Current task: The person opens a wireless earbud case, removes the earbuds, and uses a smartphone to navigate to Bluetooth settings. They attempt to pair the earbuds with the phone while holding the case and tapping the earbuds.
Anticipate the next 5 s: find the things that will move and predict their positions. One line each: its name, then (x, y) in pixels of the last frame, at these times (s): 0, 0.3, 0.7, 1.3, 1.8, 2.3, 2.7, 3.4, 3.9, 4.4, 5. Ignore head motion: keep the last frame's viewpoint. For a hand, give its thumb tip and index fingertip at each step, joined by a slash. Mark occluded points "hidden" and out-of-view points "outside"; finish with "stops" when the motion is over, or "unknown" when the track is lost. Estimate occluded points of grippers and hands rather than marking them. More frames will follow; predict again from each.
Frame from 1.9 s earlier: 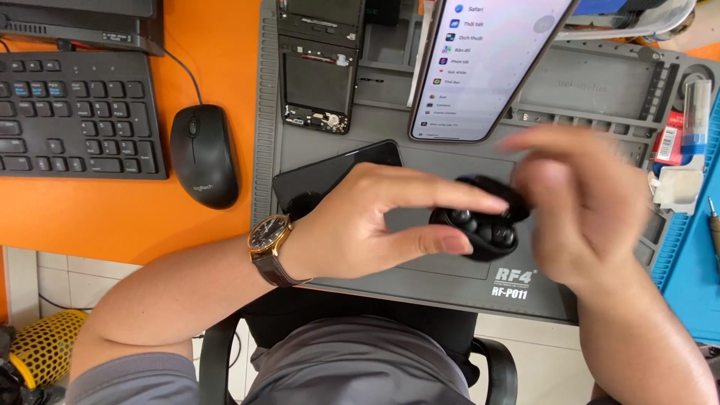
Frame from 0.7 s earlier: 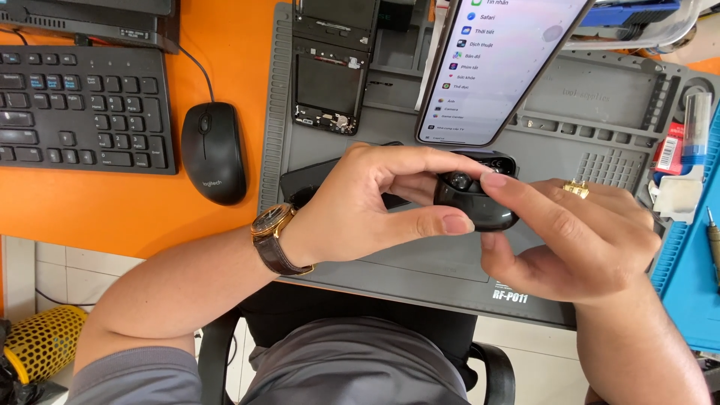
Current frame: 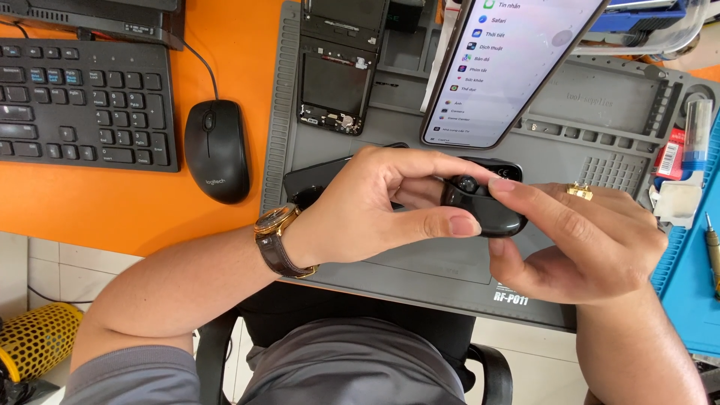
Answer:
black earbud charging case: (483, 199) (484, 199) (487, 205) (498, 208) (487, 216) (484, 228) (485, 227) (483, 227) (482, 227) (488, 231) (486, 233)
left hand: (474, 227)/(496, 177) (474, 231)/(497, 180) (462, 254)/(484, 172) (470, 186)/(443, 135) (467, 159)/(477, 67) (465, 144)/(475, 64) (470, 173)/(487, 108) (457, 185)/(493, 112) (438, 203)/(488, 107) (459, 161)/(459, 98) (467, 164)/(469, 71)
right hand: (506, 224)/(508, 187) (501, 234)/(504, 197) (501, 240)/(501, 203) (517, 245)/(516, 203) (506, 255)/(505, 212) (503, 269)/(495, 229) (503, 272)/(496, 228) (499, 268)/(494, 229) (496, 271)/(494, 231) (501, 275)/(503, 234) (500, 276)/(499, 237)

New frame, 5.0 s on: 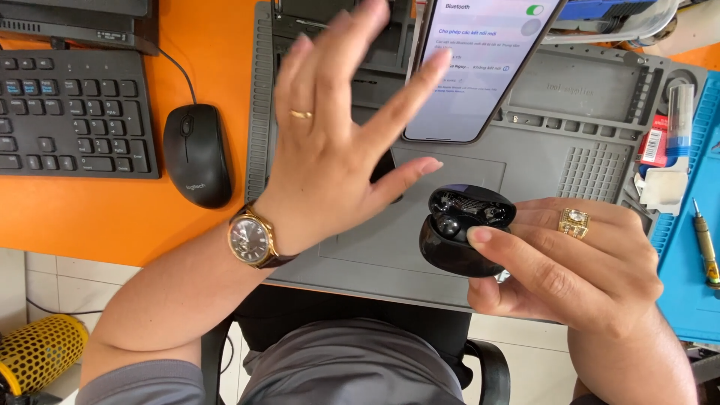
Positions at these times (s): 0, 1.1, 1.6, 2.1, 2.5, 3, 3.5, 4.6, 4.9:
black earbud charging case: (467, 231) (472, 226) (476, 224) (475, 219) (477, 217) (472, 215) (476, 213) (473, 209) (471, 207)
left hand: (446, 161)/(442, 68) (411, 261)/(451, 178) (456, 290)/(470, 210) (456, 271)/(463, 196) (450, 274)/(463, 201) (444, 266)/(461, 203) (448, 265)/(461, 202) (447, 261)/(458, 195) (445, 257)/(455, 192)
right hand: (482, 274)/(480, 234) (484, 273)/(486, 229) (483, 278)/(496, 231) (481, 272)/(499, 231) (486, 268)/(506, 230) (486, 262)/(503, 220) (494, 249)/(548, 220) (498, 236)/(543, 212) (497, 238)/(546, 207)

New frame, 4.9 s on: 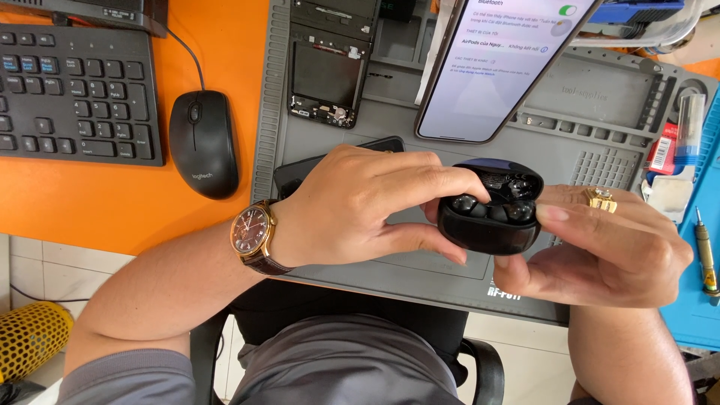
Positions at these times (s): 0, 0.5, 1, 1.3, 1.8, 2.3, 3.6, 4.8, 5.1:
left hand: (463, 258)/(477, 192) (460, 255)/(477, 191) (459, 260)/(475, 190) (462, 263)/(475, 190) (462, 270)/(474, 193) stops
right hand: (511, 240)/(564, 211) (507, 239)/(555, 205) (509, 239)/(556, 203) (508, 238)/(554, 203) (507, 245)/(562, 214) (506, 243)/(556, 210) (505, 245)/(556, 213) (500, 247)/(546, 217) (498, 247)/(542, 214)

